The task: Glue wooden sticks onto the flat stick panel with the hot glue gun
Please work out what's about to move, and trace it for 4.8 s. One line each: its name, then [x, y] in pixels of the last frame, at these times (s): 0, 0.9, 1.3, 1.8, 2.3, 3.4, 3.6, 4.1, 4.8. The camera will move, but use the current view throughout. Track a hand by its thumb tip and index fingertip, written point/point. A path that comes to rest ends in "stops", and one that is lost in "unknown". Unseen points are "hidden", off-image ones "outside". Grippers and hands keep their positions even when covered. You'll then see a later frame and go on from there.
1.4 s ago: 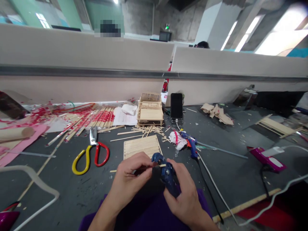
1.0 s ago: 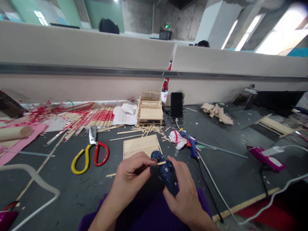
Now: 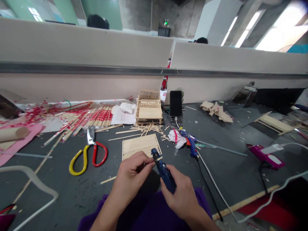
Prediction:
blue cutting pliers: [163, 170] [159, 146] [99, 124] [101, 124] [107, 126] stops
thin wooden stick: [133, 169] [128, 151] [116, 164] [102, 150] [138, 149] [143, 162] stops
left hand: [153, 163]/[153, 169] [134, 147]/[138, 141] [105, 144]/[105, 144] [98, 143]/[101, 147] [121, 144]/[119, 146] [123, 161]/[123, 161] [125, 160]/[125, 159] [129, 160]/[124, 153] [129, 156]/[125, 154]
right hand: [165, 182]/[163, 170] [153, 157]/[153, 148] [104, 132]/[110, 119] [101, 125]/[106, 118] [154, 151]/[154, 153] [161, 157]/[162, 153] [160, 157]/[161, 153] [164, 157]/[162, 153] [166, 157]/[163, 155]

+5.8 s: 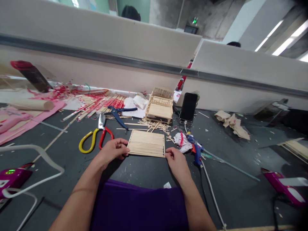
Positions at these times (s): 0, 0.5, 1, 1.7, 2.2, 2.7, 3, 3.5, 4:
thin wooden stick: [146, 153] [146, 153] [149, 156] [148, 170] stops
flat wooden stick panel: [147, 143] [146, 143] [149, 144] [149, 156] stops
left hand: [132, 149]/[128, 144] [132, 149]/[128, 143] [134, 153]/[129, 146] [129, 171]/[130, 167] [168, 201]/[162, 177] [165, 198]/[161, 177] stops
right hand: [168, 154]/[165, 153] [167, 153]/[164, 152] [170, 153]/[171, 151] [173, 169]/[168, 170] [172, 170]/[169, 171] [173, 171]/[169, 171] [178, 170]/[174, 166] [173, 171]/[168, 168] [170, 171]/[168, 170]

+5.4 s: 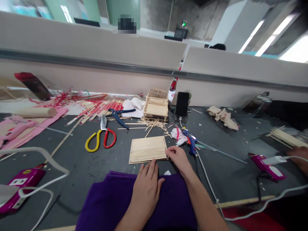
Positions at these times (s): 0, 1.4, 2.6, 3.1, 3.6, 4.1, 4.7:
thin wooden stick: [148, 161] [175, 170] [148, 167] [148, 167] [148, 167] [149, 162] [150, 156]
flat wooden stick panel: [148, 149] [144, 148] [144, 150] [128, 133] [148, 146] stops
left hand: [162, 178]/[159, 165] [140, 157]/[137, 157] [133, 144]/[132, 140] [115, 140]/[117, 134] [138, 144]/[137, 139] [133, 153]/[134, 153] [133, 158]/[135, 156]
right hand: [166, 151]/[167, 152] [188, 176]/[187, 181] [163, 152]/[161, 147] [147, 139]/[141, 139] [173, 152]/[170, 151] [169, 159]/[167, 162] [167, 154]/[165, 152]

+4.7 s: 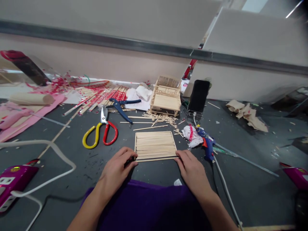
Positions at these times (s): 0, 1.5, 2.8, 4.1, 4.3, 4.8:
left hand: [136, 161]/[138, 157] [131, 159]/[131, 161] [148, 166]/[155, 158] [152, 170]/[156, 158] [153, 169]/[157, 159] [149, 167]/[156, 159]
right hand: [178, 158]/[175, 154] [180, 159]/[179, 161] [181, 159]/[178, 160] [175, 165]/[167, 159] [175, 166]/[167, 159] [205, 156]/[202, 150]

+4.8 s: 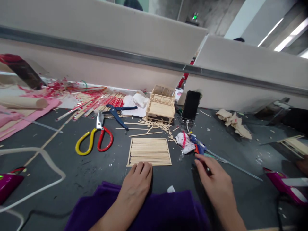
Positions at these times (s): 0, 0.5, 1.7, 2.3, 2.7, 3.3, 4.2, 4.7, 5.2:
blue hot glue gun: [199, 146] [199, 148] [202, 148] [210, 146] [224, 152] [196, 169] stops
right hand: [197, 162]/[194, 156] [198, 155]/[200, 153] [201, 153]/[202, 153] [206, 151]/[211, 150] [213, 159]/[212, 154] [194, 178]/[192, 180] [193, 179]/[196, 186] stops

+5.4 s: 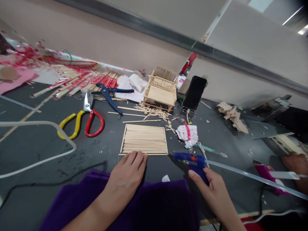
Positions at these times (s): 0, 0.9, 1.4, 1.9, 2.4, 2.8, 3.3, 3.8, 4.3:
blue hot glue gun: [194, 161] [194, 161] [195, 161] [195, 160] [169, 150] [140, 146] [135, 146] stops
left hand: [136, 165]/[146, 155] [136, 165]/[146, 154] [136, 165]/[146, 153] [137, 165]/[146, 154] [143, 169]/[148, 157] [147, 171]/[147, 162] [147, 170]/[148, 158] stops
right hand: [190, 171]/[191, 177] [190, 171]/[196, 181] [191, 171]/[194, 179] [191, 170]/[191, 173] [163, 160]/[162, 160] [138, 157]/[136, 152] [135, 155]/[134, 153] [134, 155]/[135, 156] [135, 155]/[137, 156]

